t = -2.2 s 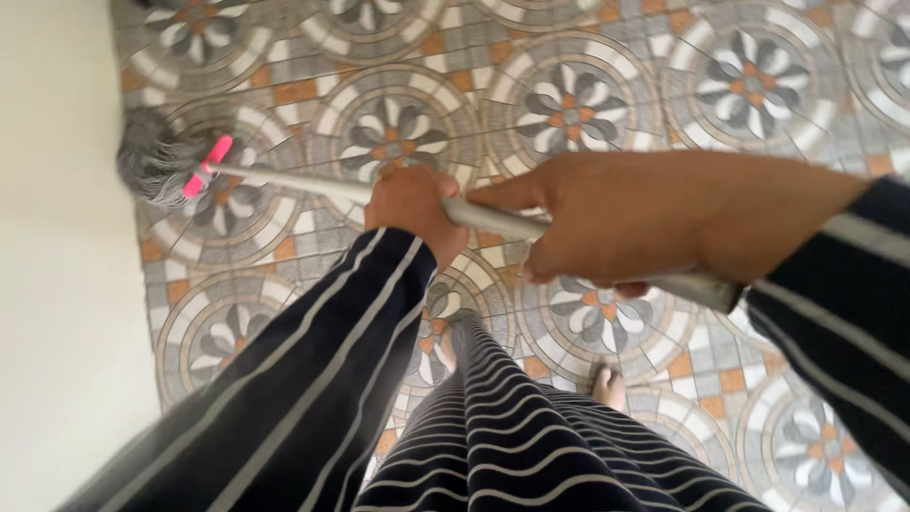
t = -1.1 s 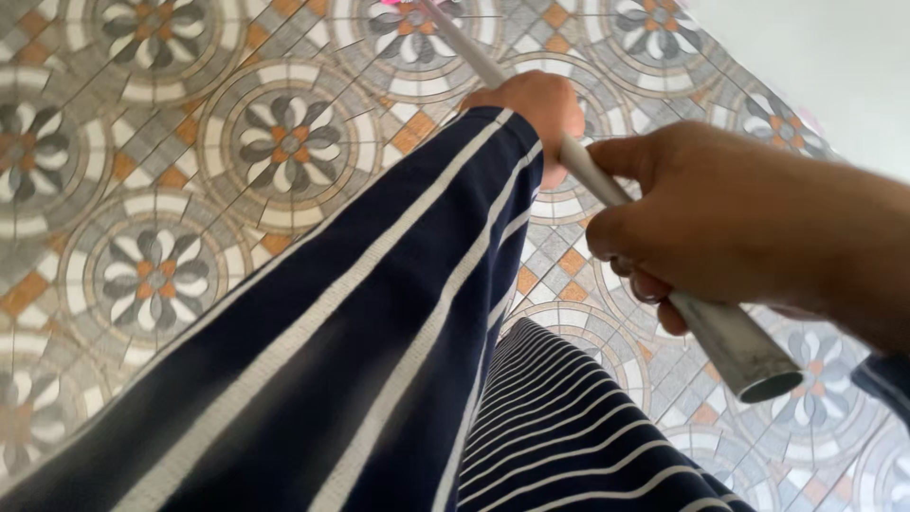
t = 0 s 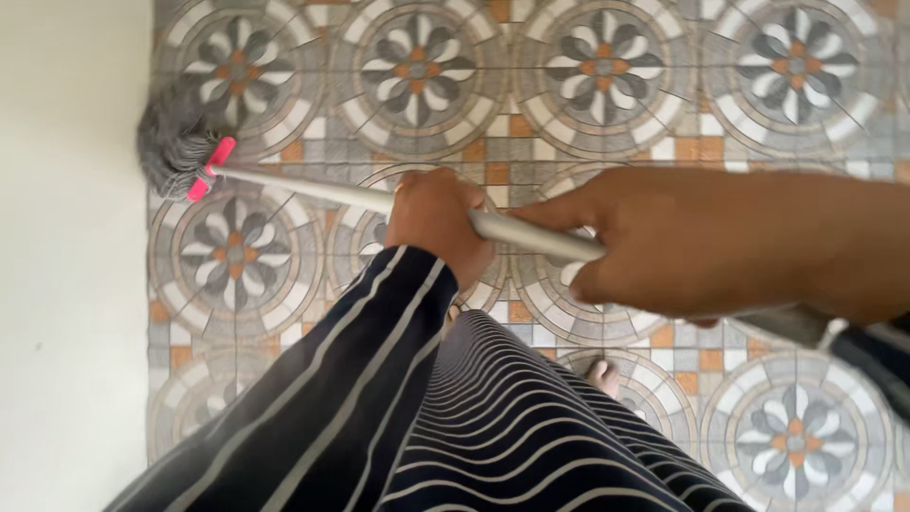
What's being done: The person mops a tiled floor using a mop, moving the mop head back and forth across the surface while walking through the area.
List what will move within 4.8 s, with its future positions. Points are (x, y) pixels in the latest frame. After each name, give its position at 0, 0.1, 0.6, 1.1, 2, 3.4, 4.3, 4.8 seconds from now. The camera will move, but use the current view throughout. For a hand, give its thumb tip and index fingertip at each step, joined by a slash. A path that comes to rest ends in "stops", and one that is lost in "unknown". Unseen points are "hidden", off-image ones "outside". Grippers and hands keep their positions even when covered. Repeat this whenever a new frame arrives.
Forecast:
grey string mop with pink clamp and metal handle: (348, 196) (342, 161) (440, 61) (477, 35) (354, 283) (513, 72) (412, 135) (346, 188)
left hand: (483, 233)/(480, 223) (485, 195)/(480, 183) (550, 146)/(560, 142) (549, 137)/(553, 129) (501, 278)/(489, 264) (558, 176)/(560, 164) (495, 226)/(489, 219) (482, 225)/(467, 228)
right hand: (589, 287)/(529, 222) (588, 258)/(540, 193) (590, 243)/(611, 172) (543, 228)/(566, 171) (636, 297)/(525, 270) (479, 280)/(504, 273) (557, 303)/(562, 265) (522, 291)/(491, 211)

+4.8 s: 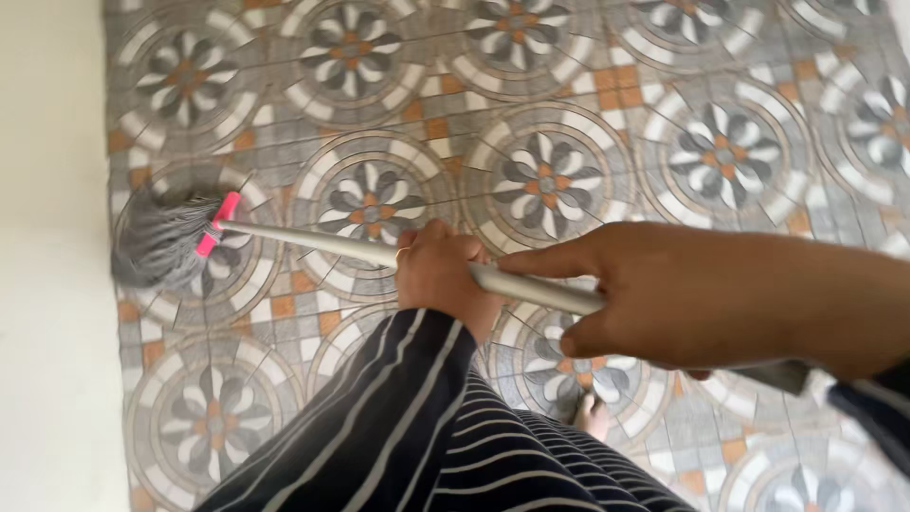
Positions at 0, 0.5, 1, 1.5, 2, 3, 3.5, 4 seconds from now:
grey string mop with pink clamp and metal handle: (358, 250) (457, 122) (528, 83) (453, 150) (401, 238) (595, 94) (544, 121) (413, 234)
left hand: (496, 272)/(480, 276) (575, 177)/(580, 162) (573, 174)/(572, 167) (545, 227)/(538, 223) (514, 258)/(501, 268) (649, 199)/(646, 187) (613, 205)/(608, 199) (510, 275)/(497, 281)
right hand: (560, 347)/(512, 262) (639, 258)/(628, 184) (585, 249)/(595, 182) (619, 291)/(574, 243) (632, 307)/(550, 258) (651, 294)/(679, 231) (620, 301)/(642, 241) (620, 340)/(555, 298)

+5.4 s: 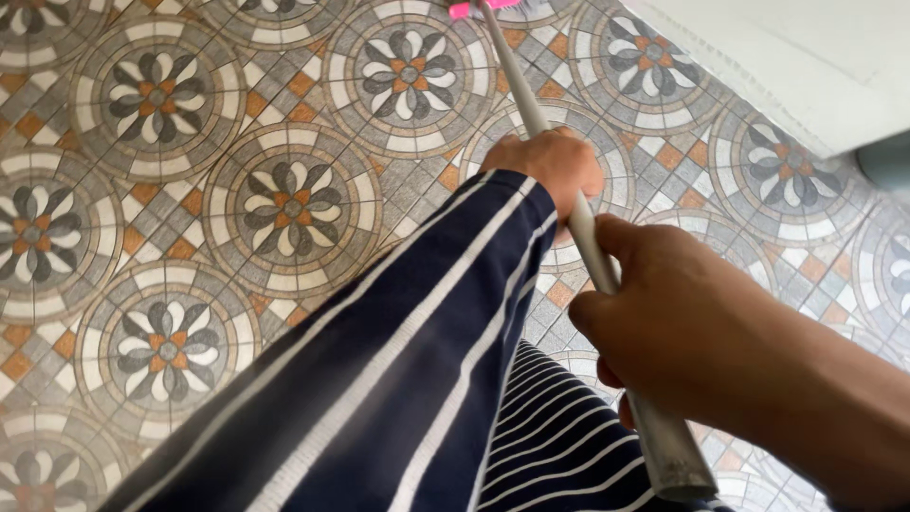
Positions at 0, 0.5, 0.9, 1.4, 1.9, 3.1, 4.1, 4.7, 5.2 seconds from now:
grey string mop with pink clamp and metal handle: (530, 114) (483, 117) (395, 235) (351, 266) (420, 143) (384, 212) (366, 120) (417, 95) (379, 216)
left hand: (562, 220)/(565, 212) (527, 195)/(525, 195) (482, 277)/(474, 286) (467, 274)/(460, 271) (517, 213)/(517, 207) (469, 270)/(461, 275) (469, 185)/(455, 185) (457, 192)/(464, 171) (458, 270)/(445, 276)
right hand: (581, 306)/(593, 253) (612, 308)/(603, 284) (651, 358)/(574, 300) (601, 315)/(516, 283) (572, 306)/(571, 250) (583, 340)/(554, 309) (524, 255)/(504, 184) (507, 294)/(498, 256) (576, 328)/(503, 280)

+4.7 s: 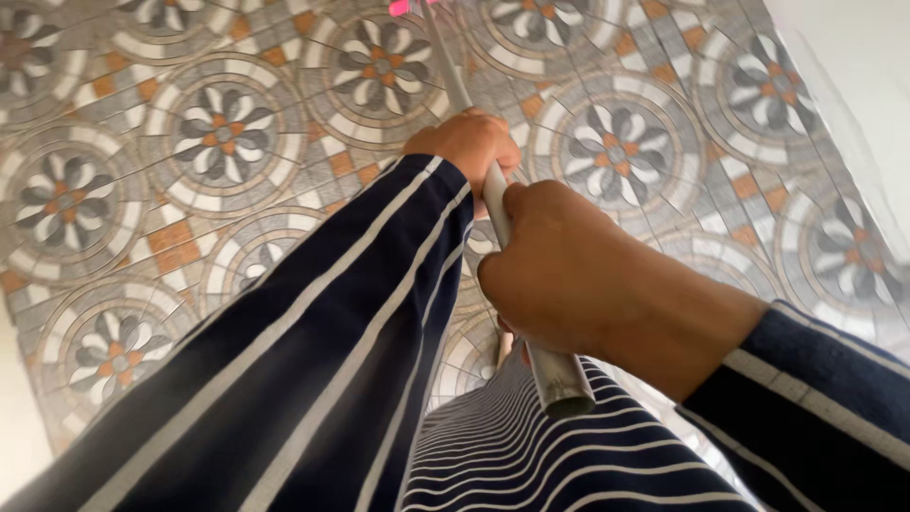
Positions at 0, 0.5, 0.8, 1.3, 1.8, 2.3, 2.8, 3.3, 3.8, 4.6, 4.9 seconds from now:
grey string mop with pink clamp and metal handle: (459, 97) (400, 207) (328, 225) (394, 128) (470, 96) (386, 189) (344, 214) (378, 129) (426, 122) (304, 431) (302, 321)
left hand: (483, 196)/(494, 177) (469, 273)/(455, 276) (435, 249)/(423, 259) (489, 197)/(478, 201) (520, 194)/(510, 190) (473, 237)/(455, 245) (462, 251)/(457, 246) (461, 212)/(461, 207) (489, 207)/(471, 206) (429, 368)/(416, 356) (435, 295)/(419, 274)
right hand: (507, 307)/(506, 268) (566, 355)/(507, 292) (487, 345)/(453, 263) (492, 286)/(509, 230) (516, 272)/(525, 258) (562, 332)/(543, 296) (561, 318)/(507, 236) (479, 295)/(495, 239) (542, 317)/(544, 301) (498, 395)/(479, 375) (482, 328)/(487, 290)

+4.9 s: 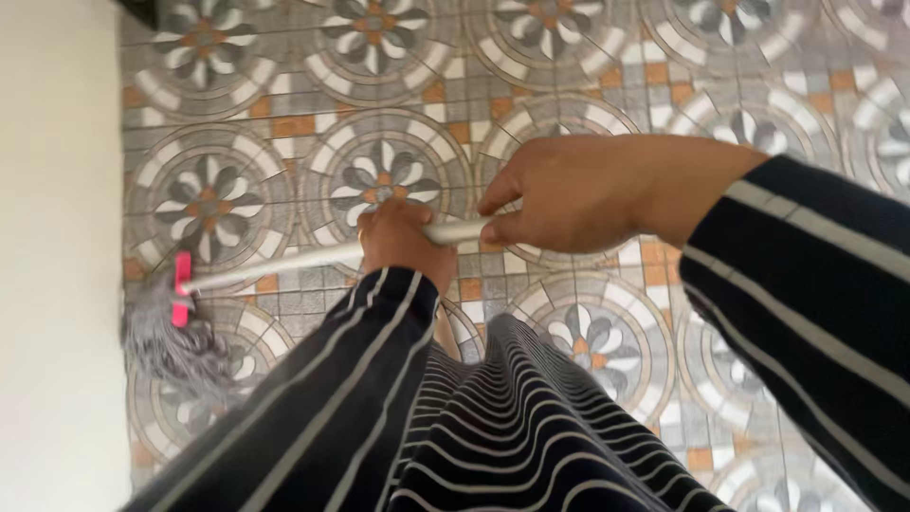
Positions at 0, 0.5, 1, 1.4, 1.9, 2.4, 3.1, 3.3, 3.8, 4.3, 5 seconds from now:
grey string mop with pink clamp and metal handle: (321, 256) (370, 91) (468, 58) (462, 46) (432, 97) (335, 227) (452, 46) (491, 32) (475, 46) (413, 143) (394, 82)
left hand: (448, 246)/(432, 226) (466, 156)/(472, 150) (503, 160)/(513, 147) (506, 159)/(501, 139) (509, 186)/(508, 176) (444, 223)/(429, 228) (516, 131)/(516, 132) (521, 133)/(520, 132) (513, 134)/(507, 130) (482, 210)/(475, 213) (491, 135)/(485, 137)
right hand: (479, 242)/(489, 219) (490, 165)/(514, 168) (478, 218)/(513, 221) (491, 199)/(504, 194) (623, 277)/(595, 244) (458, 195)/(495, 216) (513, 130)/(543, 130) (470, 177)/(517, 165) (492, 207)/(538, 162) (570, 257)/(538, 202) (558, 127)/(525, 98)

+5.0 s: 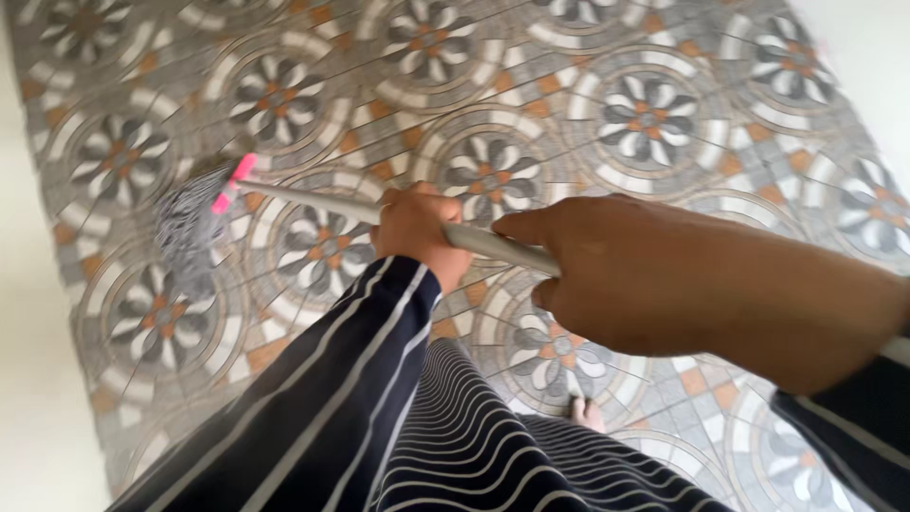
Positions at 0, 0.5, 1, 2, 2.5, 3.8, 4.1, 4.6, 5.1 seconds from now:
grey string mop with pink clamp and metal handle: (348, 208) (452, 138) (473, 128) (369, 242) (437, 150) (467, 99) (416, 172) (391, 181) (459, 93)
left hand: (462, 239)/(456, 242) (518, 238)/(521, 226) (512, 238)/(525, 219) (465, 268)/(456, 259) (524, 209)/(525, 207) (516, 196)/(520, 184) (488, 238)/(487, 224) (491, 217)/(488, 201) (561, 165)/(569, 158)
right hand: (548, 300)/(504, 239) (526, 296)/(549, 257) (506, 321)/(545, 276) (572, 317)/(553, 302) (599, 261)/(581, 221) (580, 291)/(579, 198) (645, 296)/(576, 225) (597, 209)/(566, 194) (622, 212)/(628, 185)

